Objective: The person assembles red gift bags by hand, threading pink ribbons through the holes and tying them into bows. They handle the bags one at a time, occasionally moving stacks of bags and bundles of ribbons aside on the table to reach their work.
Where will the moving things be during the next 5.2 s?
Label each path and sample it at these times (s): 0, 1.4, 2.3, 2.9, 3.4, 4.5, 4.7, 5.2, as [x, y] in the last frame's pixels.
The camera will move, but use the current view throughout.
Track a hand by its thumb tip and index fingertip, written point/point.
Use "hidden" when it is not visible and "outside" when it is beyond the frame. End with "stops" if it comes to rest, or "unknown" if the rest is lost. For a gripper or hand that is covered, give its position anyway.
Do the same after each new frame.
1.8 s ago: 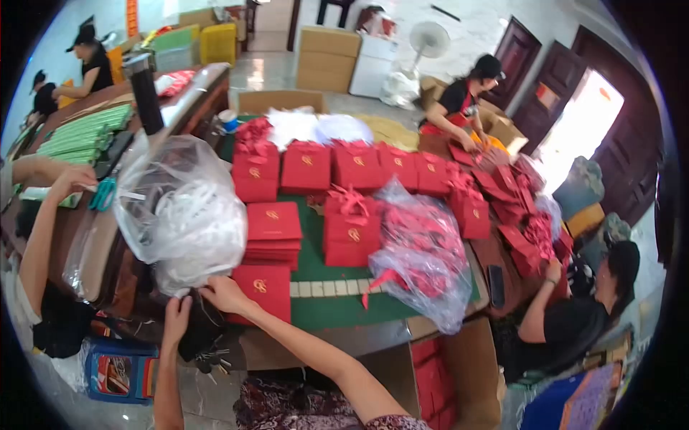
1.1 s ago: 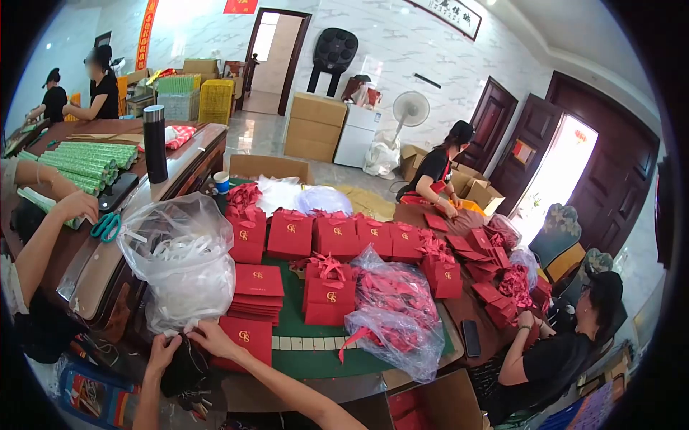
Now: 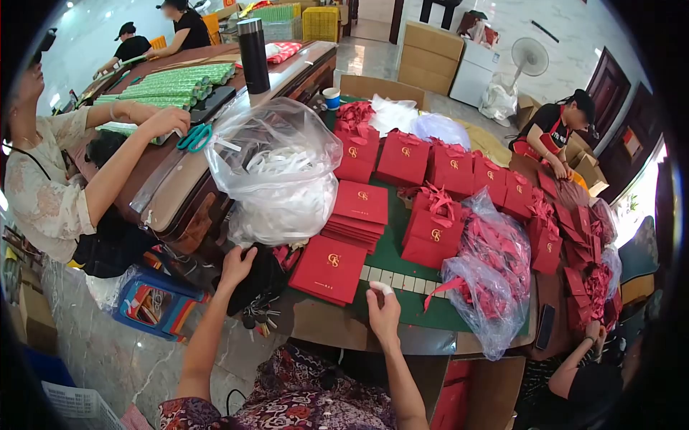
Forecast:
red paper gift bag with gold logo: [328, 268] [391, 312] [392, 321] [382, 333] [382, 336] [379, 338] [379, 341] [369, 342]
pink ribbon: [441, 288] [441, 288] [462, 301] [429, 304] [431, 298] [430, 299] [431, 297] [430, 305]
left hand: [255, 250]/[247, 250] [362, 326]/[367, 315] [396, 316]/[397, 291] [390, 324]/[390, 304] [390, 321]/[397, 310] [388, 323]/[391, 313] [391, 326]/[390, 315] [392, 340]/[396, 335]
right hand: [369, 292]/[372, 285] [403, 342]/[415, 330] [429, 339]/[434, 335] [405, 327]/[409, 322] [404, 320]/[408, 317] [399, 325]/[404, 320] [410, 322]/[414, 317] [404, 333]/[400, 328]

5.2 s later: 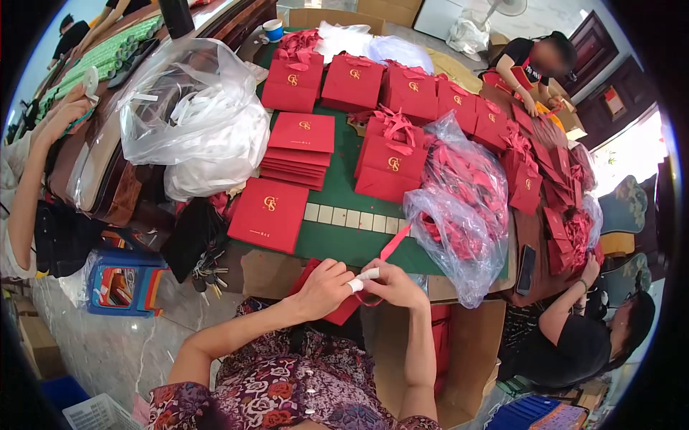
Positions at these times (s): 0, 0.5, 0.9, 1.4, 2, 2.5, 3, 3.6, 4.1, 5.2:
red paper gift bag with gold logo: [326, 295] [328, 293] [324, 296] [321, 297] [328, 287] [344, 288] [337, 289] [340, 291] [343, 289] [351, 286]
pink ribbon: [389, 249] [371, 277] [366, 284] [364, 287] [355, 275] [375, 275] [355, 252] [358, 255] stops
left hand: [351, 291]/[354, 285] [347, 283]/[348, 276] [343, 282]/[344, 275] [339, 291]/[341, 285] [341, 266]/[341, 257] [356, 261]/[353, 251] [320, 268]/[325, 261] [328, 265]/[330, 262] [331, 263]/[332, 261] [331, 270]/[336, 261]
right hand: [364, 282]/[359, 276] [353, 271]/[351, 272] [351, 272]/[350, 273] [353, 266]/[352, 267] [377, 268]/[384, 266] [391, 297]/[402, 294] [344, 273]/[347, 268] [340, 276]/[344, 271] stops

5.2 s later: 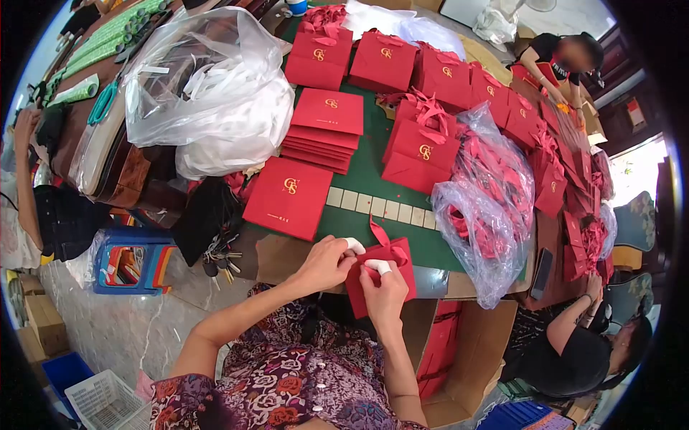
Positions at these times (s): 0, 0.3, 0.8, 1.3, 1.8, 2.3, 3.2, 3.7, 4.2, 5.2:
red paper gift bag with gold logo: [372, 279] [370, 282] [370, 291] [368, 295] [366, 288] [366, 285] [366, 287] [368, 292] [355, 269] [377, 260]
pink ribbon: [388, 246] [380, 243] [370, 274] [378, 266] [371, 262] [372, 262] [373, 263] [390, 252] [369, 227] [368, 211]
left hand: [353, 261]/[359, 252] [351, 266]/[356, 255] [356, 270]/[355, 267] [357, 271]/[354, 265] [364, 245]/[361, 234] [371, 237]/[370, 226] [382, 246]/[378, 234] [360, 291]/[363, 255] [350, 261]/[350, 237] [362, 294]/[369, 263]
right hand: [363, 270]/[370, 264] [367, 269]/[373, 260] [370, 261]/[375, 260] [380, 229]/[379, 233] [374, 246]/[382, 242] [387, 237]/[391, 237] [389, 238]/[388, 235] [416, 216]/[414, 216] [365, 291]/[389, 255] [446, 266]/[450, 259]

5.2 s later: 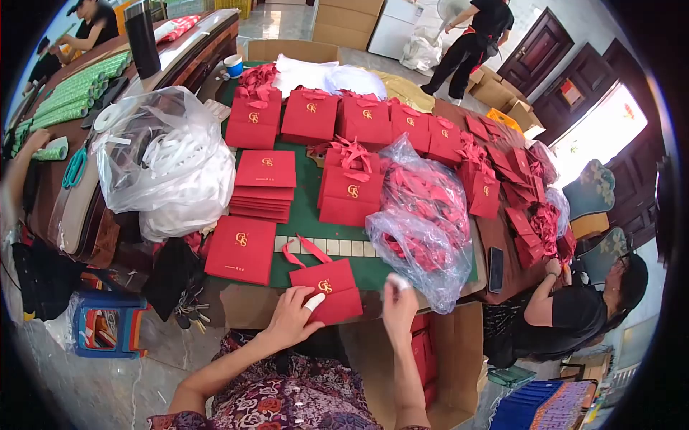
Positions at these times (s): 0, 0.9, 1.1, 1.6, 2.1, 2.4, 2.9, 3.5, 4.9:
red paper gift bag with gold logo: [326, 291] [317, 294] [315, 293] [314, 291] [316, 293] [315, 292] [316, 291] [318, 294] [315, 302]
pink ribbon: [310, 250] [307, 249] [305, 248] [307, 248] [309, 249] [309, 247] [308, 248] [305, 244] [295, 251]
pink ribbon: hidden [396, 244] [394, 249] [353, 281] [348, 280] [362, 273] [353, 302] [359, 283] [359, 286]
left hand: [320, 323]/[320, 295] [306, 324]/[314, 299] [310, 321]/[316, 297] [331, 299]/[330, 285] [326, 288]/[325, 282] [331, 291]/[332, 284] [337, 308]/[337, 291] [334, 273]/[335, 262] [318, 282]/[322, 270]
right hand: [389, 284]/[392, 277] [402, 246]/[405, 250] [397, 259]/[399, 265] [340, 293]/[341, 299] [353, 294]/[357, 294] [342, 291]/[343, 282] [359, 308]/[362, 299] [354, 304]/[358, 296] [326, 283]/[329, 279]

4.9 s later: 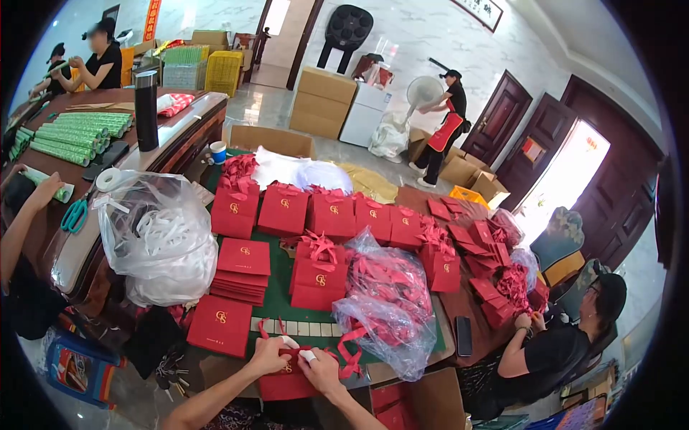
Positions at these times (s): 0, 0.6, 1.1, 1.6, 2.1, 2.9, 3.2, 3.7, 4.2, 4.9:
red paper gift bag with gold logo: [289, 374] [286, 372] [287, 377] [283, 375] [278, 371] [282, 371] [282, 371] [277, 365] [279, 366] [283, 365]
pink ribbon: [328, 360] [320, 353] [313, 365] [312, 366] [305, 361] [308, 355] [312, 359] [300, 354] [298, 360] [311, 365]
left hand: [291, 357]/[294, 347] [295, 351]/[293, 345] [299, 363]/[296, 357] [299, 360]/[297, 354] [294, 353]/[289, 348] [304, 356]/[307, 343] [298, 350]/[299, 340] [307, 386]/[301, 375] [289, 381]/[295, 381] [275, 365]/[273, 353]
right hand: [298, 358]/[301, 354] [299, 356]/[301, 349] [300, 351]/[300, 349] [300, 352]/[297, 352] [309, 355]/[312, 348] [309, 356]/[312, 351] [321, 372]/[322, 368] [301, 358]/[304, 360] [318, 370]/[324, 364] [318, 396]/[321, 392]

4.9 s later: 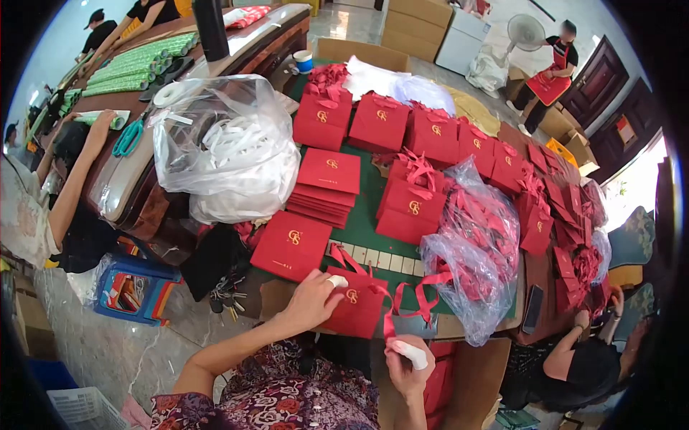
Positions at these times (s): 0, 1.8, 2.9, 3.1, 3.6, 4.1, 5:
red paper gift bag with gold logo: [353, 303] [355, 292] [355, 321] [355, 314] hidden hidden [358, 327]
pink ribbon: [347, 260] hidden [355, 283] hidden hidden hidden [347, 280]
pink ribbon: [386, 312] hidden [376, 299] [366, 290] hidden hidden [370, 309]
left hand: [344, 301]/[345, 287] [349, 306]/[349, 297] [351, 308]/[356, 299] [352, 301]/[355, 294] [361, 314]/[353, 302] [361, 320]/[362, 310] [352, 305]/[343, 297]
right hand: [382, 350]/[388, 347] [355, 308]/[358, 307] [356, 305]/[360, 301] [356, 309]/[361, 301] [364, 301]/[362, 298] [364, 299]/[360, 302] [376, 271]/[376, 271]

